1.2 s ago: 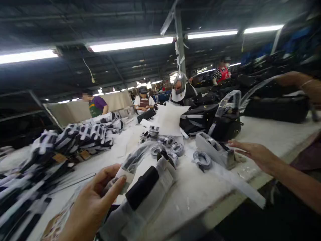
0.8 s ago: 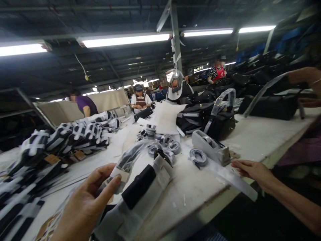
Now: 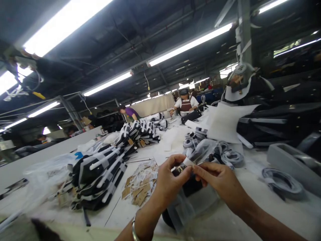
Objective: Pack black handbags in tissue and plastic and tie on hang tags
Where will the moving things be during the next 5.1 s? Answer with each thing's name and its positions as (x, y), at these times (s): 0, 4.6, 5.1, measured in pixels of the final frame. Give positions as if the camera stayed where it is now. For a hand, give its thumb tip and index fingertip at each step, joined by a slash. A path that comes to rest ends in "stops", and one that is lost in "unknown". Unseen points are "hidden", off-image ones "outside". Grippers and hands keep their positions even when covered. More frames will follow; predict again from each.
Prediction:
black handbag in tissue with plastic-wrapped strap: (191, 195) hidden (199, 187)

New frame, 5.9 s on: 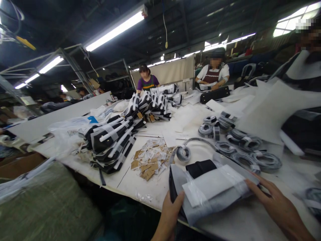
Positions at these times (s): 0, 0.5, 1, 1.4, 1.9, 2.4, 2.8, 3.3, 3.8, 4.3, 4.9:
black handbag in tissue with plastic-wrapped strap: (211, 187) (226, 184) (214, 181) (212, 182) (213, 184) (220, 187) (256, 203) stops
brown hang tag with string: hidden hidden hidden hidden hidden (164, 153) (204, 156) (221, 147) (231, 154) (239, 165) (240, 174)
left hand: (182, 190)/(178, 183) (191, 211)/(184, 194) (188, 219)/(182, 191) (164, 190)/(169, 182) (154, 160)/(152, 160) (161, 134)/(159, 130) (204, 132)/(198, 127) (209, 125)/(203, 120) (231, 153)/(226, 154) (243, 155)/(236, 164) (252, 147)/(256, 155)
right hand: (247, 178)/(246, 173) (255, 178)/(258, 168) (227, 189)/(222, 169) (226, 188)/(219, 169) (225, 189)/(221, 170) (220, 181)/(216, 170) (210, 159)/(207, 143) (231, 149)/(224, 143) (243, 150)/(232, 142) (245, 158)/(234, 150) (241, 169)/(226, 149)

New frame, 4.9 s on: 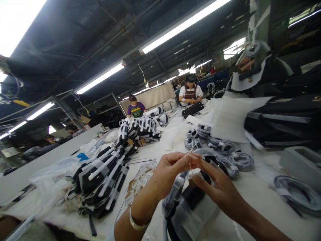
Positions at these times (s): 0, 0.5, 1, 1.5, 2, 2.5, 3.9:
black handbag in tissue with plastic-wrapped strap: (193, 204) (193, 204) (184, 211) (189, 195) (189, 196) (189, 196) (193, 201)
brown hang tag with string: (195, 179) (193, 193) (188, 195) (184, 198) (179, 200) (169, 193) hidden
left hand: (191, 156)/(198, 162) (172, 178)/(172, 184) (177, 198)/(182, 189) (171, 190)/(172, 185) (158, 189)/(159, 178) (164, 192)/(163, 176) outside
right hand: (197, 175)/(190, 160) (192, 186)/(197, 199) (179, 194)/(183, 212) (177, 195)/(175, 195) (184, 194)/(180, 196) (171, 190)/(173, 193) (177, 189)/(168, 189)

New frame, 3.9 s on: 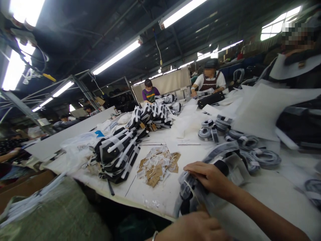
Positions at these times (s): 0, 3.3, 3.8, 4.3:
black handbag in tissue with plastic-wrapped strap: (213, 185) (139, 104) stops
left hand: outside (138, 109)/(140, 110) (140, 119)/(142, 122) (102, 129)/(104, 130)

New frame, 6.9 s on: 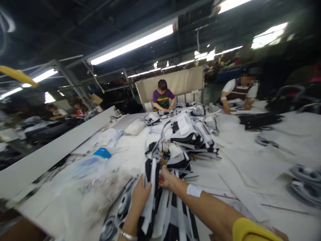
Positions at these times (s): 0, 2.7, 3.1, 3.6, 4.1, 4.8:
black handbag with white tissue strips: (151, 191) (179, 223) (175, 218) (176, 222) (172, 218) (174, 214)
left hand: (147, 184)/(141, 176) outside/(230, 233) (182, 238)/(157, 230) outside/(174, 230) outside/(179, 232) outside/(184, 235)

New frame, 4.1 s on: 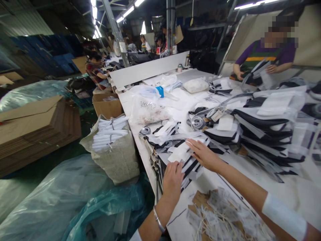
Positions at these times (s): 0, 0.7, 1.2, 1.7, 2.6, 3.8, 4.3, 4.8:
left hand: (179, 172)/(183, 164) (179, 177)/(184, 169) (180, 176)/(184, 168) (181, 175)/(185, 168) (182, 175)/(185, 167) (182, 176)/(185, 169) (182, 176)/(186, 169) (183, 176)/(185, 172)
right hand: (193, 154)/(185, 146) (191, 163)/(184, 158) (191, 169)/(180, 160) (182, 155)/(178, 149) (181, 156)/(179, 159) (207, 177)/(195, 172) (208, 192)/(196, 184) (185, 165)/(181, 168)

